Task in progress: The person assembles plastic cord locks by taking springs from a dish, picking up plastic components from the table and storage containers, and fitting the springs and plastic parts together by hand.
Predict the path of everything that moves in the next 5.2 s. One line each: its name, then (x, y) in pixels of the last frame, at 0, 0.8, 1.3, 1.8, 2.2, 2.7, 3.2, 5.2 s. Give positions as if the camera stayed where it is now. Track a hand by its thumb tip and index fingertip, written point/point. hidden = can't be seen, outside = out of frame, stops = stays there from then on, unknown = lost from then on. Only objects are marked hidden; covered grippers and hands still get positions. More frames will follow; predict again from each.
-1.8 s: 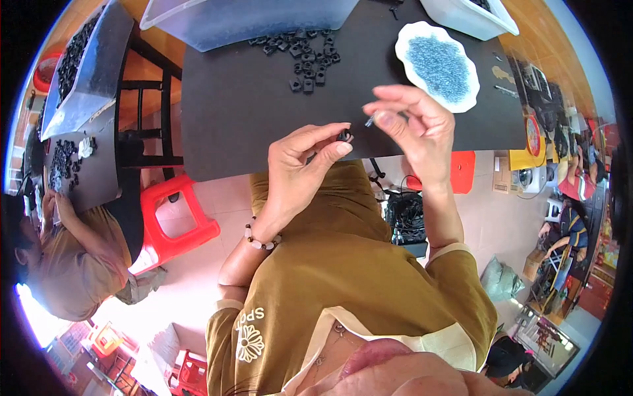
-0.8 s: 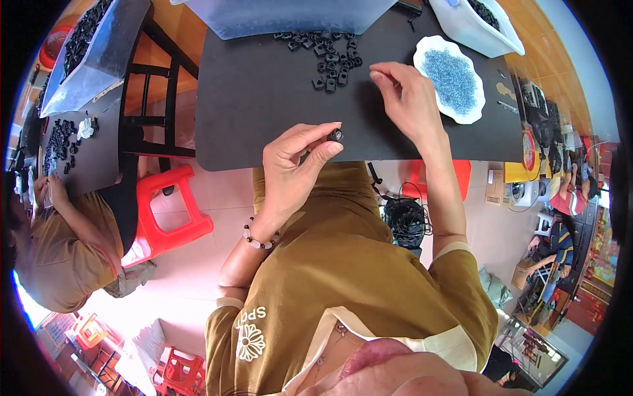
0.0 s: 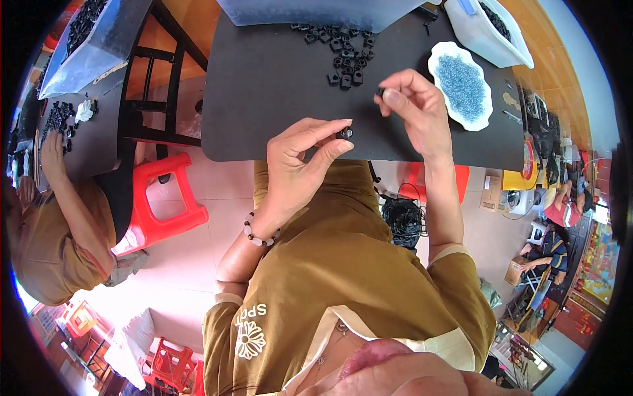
black cord lock plunger: (344, 133) (365, 148) (370, 162) (368, 153) (366, 145) (373, 160) (360, 143) hidden
black cord lock housing: (381, 92) (374, 149) (376, 159) (376, 151) (376, 145) (379, 160) (368, 141) hidden
left hand: (347, 144)/(347, 121) (360, 157)/(365, 137) (356, 167)/(373, 152) (352, 153)/(363, 140) (363, 154)/(368, 133) (371, 171)/(378, 149) (360, 151)/(364, 132) (335, 101)/(341, 83)
right hand: (385, 93)/(381, 90) (377, 147)/(381, 148) (376, 159)/(383, 161) (364, 147)/(373, 151) (393, 132)/(363, 132) (401, 150)/(356, 152) (383, 137)/(359, 140) (380, 77)/(372, 69)

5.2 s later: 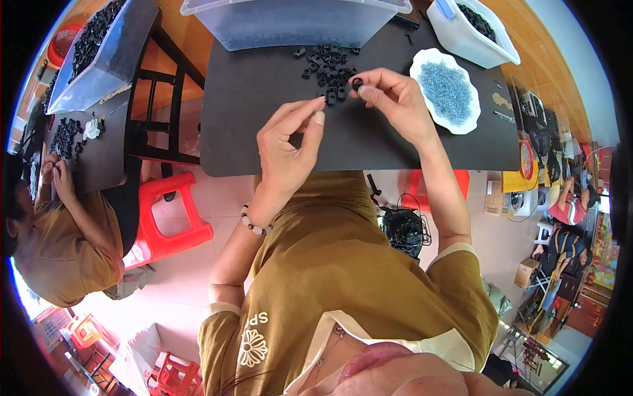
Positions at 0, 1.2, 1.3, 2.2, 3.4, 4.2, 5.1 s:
black cord lock plunger: (357, 84) (329, 121) (331, 122) (367, 132) (350, 151) (328, 142) (323, 140)
small metal spring: hidden hidden hidden (375, 124) (352, 149) (331, 141) (326, 140)
left hand: (319, 116)/(323, 99) (330, 127)/(331, 113) (332, 128)/(334, 115) (362, 139)/(366, 124) (342, 153)/(352, 141) (329, 150)/(332, 134) (322, 149)/(327, 134)
right hand: (361, 90)/(353, 84) (424, 78)/(421, 78) (423, 76)/(422, 77) (385, 116)/(375, 117) (356, 148)/(353, 142) (362, 74)/(364, 67) (351, 58)/(352, 54)

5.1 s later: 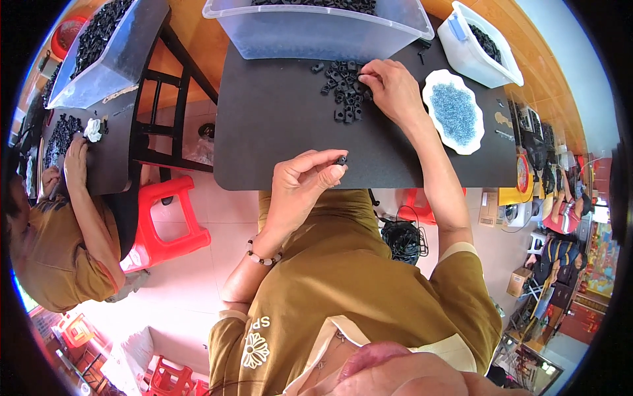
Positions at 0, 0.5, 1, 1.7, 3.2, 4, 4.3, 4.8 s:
black cord lock plunger: (341, 160) (349, 162) (365, 174) (372, 191) (369, 174) hidden hidden hidden
small metal spring: (344, 160) (353, 162) (370, 174) hidden hidden hidden hidden hidden
black cord lock housing: (360, 76) (376, 143) (376, 173) (376, 188) (377, 172) hidden hidden hidden
left hand: (341, 169)/(345, 154) (353, 172)/(353, 151) (365, 182)/(369, 164) (353, 192)/(376, 181) (367, 182)/(374, 165) (339, 161)/(349, 150) (342, 161)/(351, 151) (344, 160)/(352, 147)
right hand: (366, 76)/(367, 72) (380, 144)/(376, 135) (381, 177)/(383, 172) (376, 189)/(383, 188) (397, 157)/(361, 161) (499, 25)/(497, 25) (386, 91)/(387, 78) (383, 111)/(381, 102)

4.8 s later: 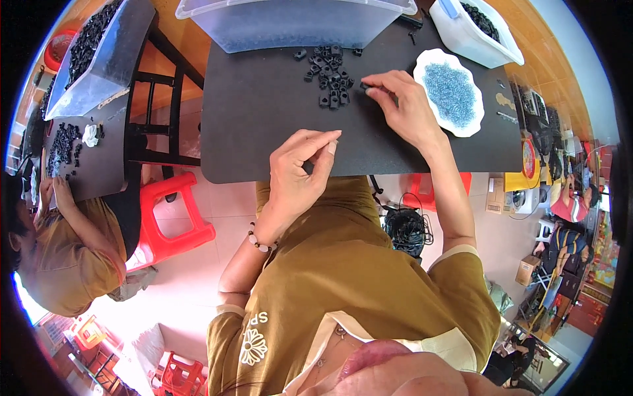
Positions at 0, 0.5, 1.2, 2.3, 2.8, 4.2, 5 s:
black cord lock plunger: (364, 86) (350, 147) (346, 149) (342, 156) (352, 156) (357, 153) (353, 161)
small metal spring: hidden hidden hidden hidden hidden (363, 147) (354, 157)
left hand: (330, 147)/(338, 133) (342, 152)/(344, 140) (339, 151)/(343, 143) (331, 155)/(336, 148) (343, 156)/(349, 147) (348, 149)/(361, 144) (344, 154)/(358, 154)
right hand: (371, 95)/(368, 85) (356, 156)/(347, 136) (451, 51)/(457, 58) (441, 60)/(447, 63) (455, 70)/(454, 68) (375, 147)/(372, 137) (366, 163)/(355, 146)

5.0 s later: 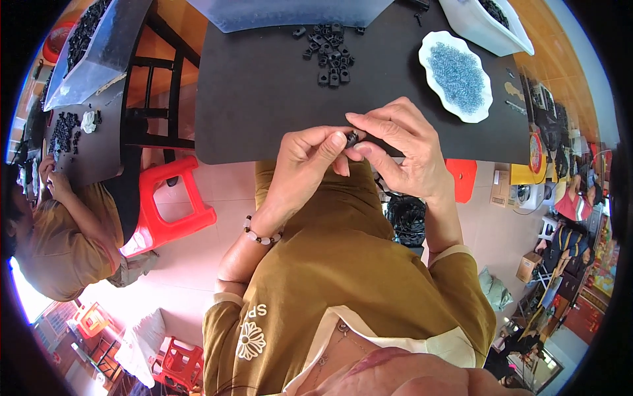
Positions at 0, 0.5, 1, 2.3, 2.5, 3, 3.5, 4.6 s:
black cord lock plunger: (351, 140) (348, 145) (331, 135) (345, 141) (348, 146) (352, 155) (354, 145) (357, 143)
small metal spring: (353, 137) (350, 144) (334, 132) (352, 141) hidden hidden hidden hidden
left hand: (343, 133)/(358, 134) (343, 149)/(348, 132) (328, 140)/(338, 127) (345, 147)/(349, 128) (347, 152)/(351, 133) (337, 157)/(351, 142) (350, 150)/(355, 133) (357, 150)/(358, 132)
right hand: (366, 144)/(354, 125) (358, 150)/(350, 133) (366, 70)/(369, 57) (370, 137)/(365, 136) (367, 140)/(368, 144) (359, 150)/(367, 155) (372, 131)/(366, 140) (381, 140)/(359, 143)

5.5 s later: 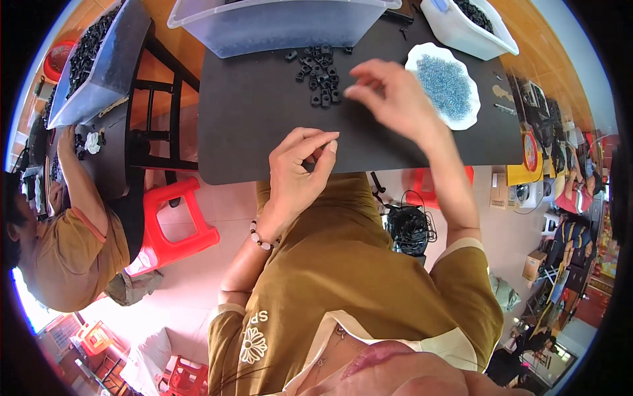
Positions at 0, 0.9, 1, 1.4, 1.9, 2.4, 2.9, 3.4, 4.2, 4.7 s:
black cord lock plunger: hidden (344, 131) (343, 131) (332, 130) (330, 140) (334, 146) (335, 154) (336, 155) (349, 147) (355, 144)
small metal spring: hidden hidden hidden hidden hidden hidden hidden hidden (429, 83) (361, 137)
left hand: (329, 145)/(336, 134) (345, 137)/(347, 126) (344, 136)/(346, 125) (333, 135)/(340, 126) (327, 142)/(330, 131) (337, 149)/(339, 138) (339, 159)/(338, 140) (339, 159)/(339, 143) (350, 150)/(352, 140) (349, 149)/(359, 136)
right hand: (356, 86)/(362, 73) (349, 141)/(354, 126) (348, 142)/(353, 127) (445, 79)/(444, 75) (431, 58)/(434, 59) (428, 49)/(437, 56) (423, 53)/(427, 54) (419, 49)/(426, 54) (434, 77)/(421, 77) (370, 126)/(357, 127)

